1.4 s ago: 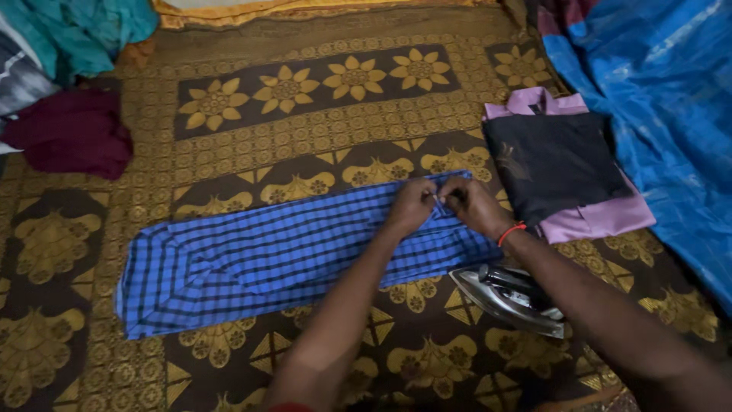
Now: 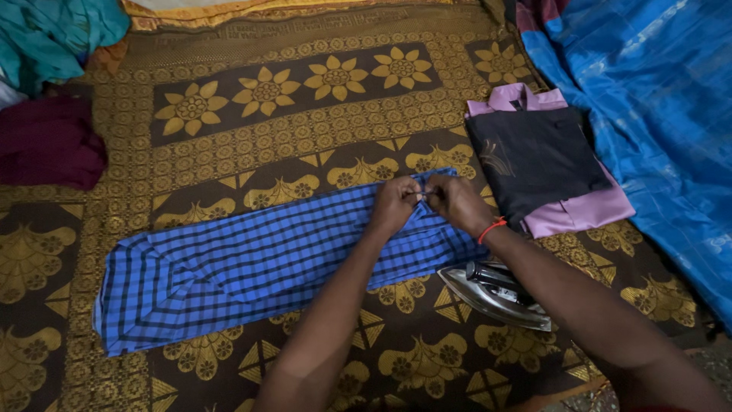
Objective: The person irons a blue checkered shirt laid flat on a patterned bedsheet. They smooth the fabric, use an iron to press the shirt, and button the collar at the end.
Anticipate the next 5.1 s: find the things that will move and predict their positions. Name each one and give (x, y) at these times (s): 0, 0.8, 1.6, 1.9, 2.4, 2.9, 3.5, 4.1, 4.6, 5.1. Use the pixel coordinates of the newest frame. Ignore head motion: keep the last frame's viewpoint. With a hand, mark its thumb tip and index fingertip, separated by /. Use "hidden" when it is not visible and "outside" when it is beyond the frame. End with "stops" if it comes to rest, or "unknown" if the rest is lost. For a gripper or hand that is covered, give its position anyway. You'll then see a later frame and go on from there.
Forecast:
right hand: (433, 201)/(430, 195) (425, 195)/(425, 186) (430, 201)/(426, 191) (432, 204)/(416, 189) (428, 200)/(427, 190) (431, 200)/(428, 194) (430, 202)/(429, 193) (428, 199)/(425, 192) (446, 201)/(453, 181) (447, 206)/(447, 185)

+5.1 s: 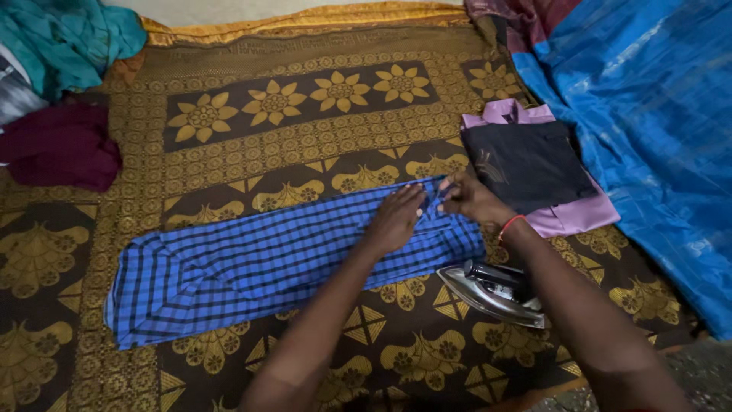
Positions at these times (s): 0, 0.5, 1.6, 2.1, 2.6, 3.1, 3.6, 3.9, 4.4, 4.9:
blue checkered shirt: (297, 255) (298, 254) (300, 254) (297, 253) (312, 248) (305, 253) (312, 248) (301, 253) stops
left hand: (416, 212)/(425, 192) (424, 211)/(431, 194) (420, 226)/(418, 192) (418, 221)/(417, 189) (334, 249)/(321, 214) (147, 253)/(122, 230) (133, 244)/(141, 227) (138, 237)/(142, 231) (147, 236)/(153, 239) (137, 239)/(143, 240)
right hand: (444, 209)/(443, 189) (446, 212)/(442, 192) (439, 216)/(430, 209) (436, 216)/(432, 212) (438, 202)/(446, 196) (429, 208)/(436, 182) (361, 254)/(350, 220) (264, 302)/(243, 284) (269, 306)/(238, 295) (262, 302)/(233, 291)

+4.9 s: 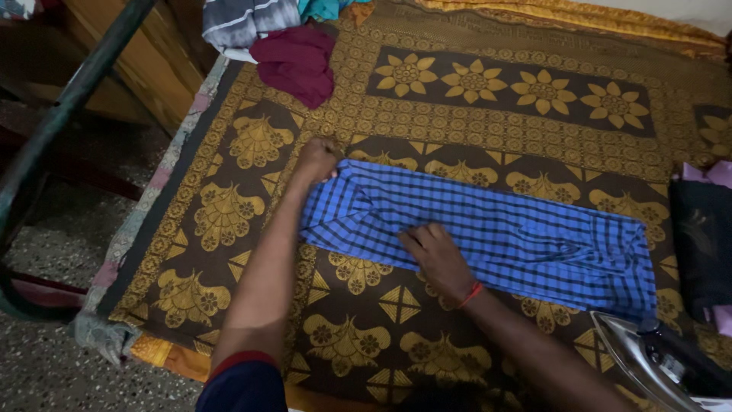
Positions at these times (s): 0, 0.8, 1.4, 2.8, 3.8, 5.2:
left hand: (336, 157)/(340, 160) (427, 211)/(414, 173) (371, 169)/(357, 142) (413, 182)/(398, 158) (488, 222)/(473, 189) (553, 252)/(550, 215)
right hand: (419, 256)/(402, 234) (482, 228)/(489, 196) (601, 245)/(619, 211) (602, 237)/(616, 213) (528, 248)/(532, 204) (662, 338)/(691, 320)

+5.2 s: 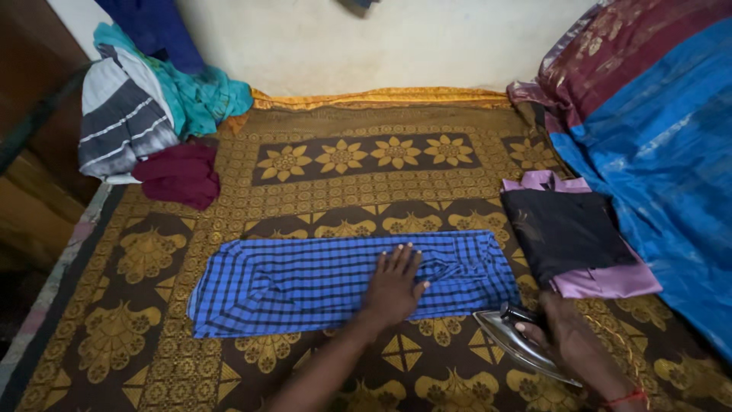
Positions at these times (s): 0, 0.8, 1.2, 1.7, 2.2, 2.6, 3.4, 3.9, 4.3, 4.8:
left hand: (426, 280)/(417, 251) (429, 288)/(415, 256) (429, 291)/(414, 258) (415, 295)/(407, 261) (258, 264)/(243, 245) (231, 246)/(234, 240) (249, 244)/(240, 232) (293, 300)/(304, 292) (292, 301)/(302, 294) (371, 271)/(360, 250)
right hand: (522, 325)/(538, 303) (473, 245)/(481, 225) (471, 236)/(475, 220) (477, 250)/(485, 223) (476, 271)/(473, 247) (492, 265)/(478, 251) (487, 268)/(474, 256) (483, 263)/(473, 256) (487, 264)/(472, 260) (446, 265)/(432, 241)

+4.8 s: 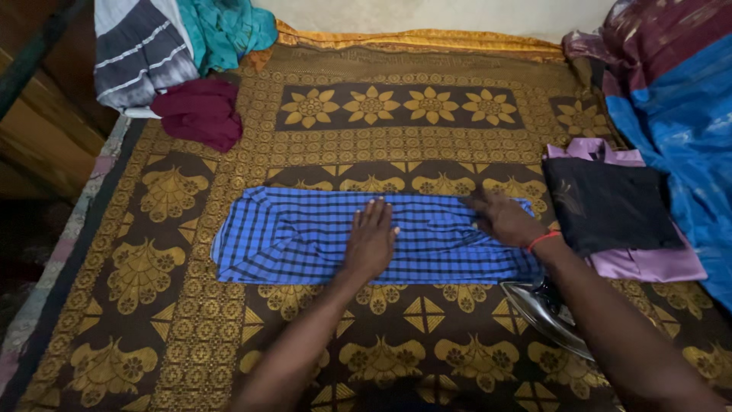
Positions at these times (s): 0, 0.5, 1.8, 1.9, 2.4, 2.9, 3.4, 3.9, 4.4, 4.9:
steel iron with black handle: (551, 316) (551, 316) (532, 261) (519, 241) (506, 227) stops
left hand: (397, 228)/(386, 205) (399, 242)/(377, 205) (444, 217)/(435, 189) (436, 215)/(427, 189) (437, 224)/(428, 196) (438, 225)/(426, 195) (454, 234)/(424, 194) (456, 226)/(440, 191) (472, 230)/(459, 203) (457, 225)/(465, 222)
right hand: (476, 228)/(462, 201) (484, 242)/(479, 194) (542, 231)/(546, 215) (523, 206)/(532, 193) (499, 191)/(514, 173) (501, 192)/(525, 165) (498, 191)/(523, 164) (502, 192)/(531, 166) (504, 191)/(527, 170) (507, 191)/(520, 176)

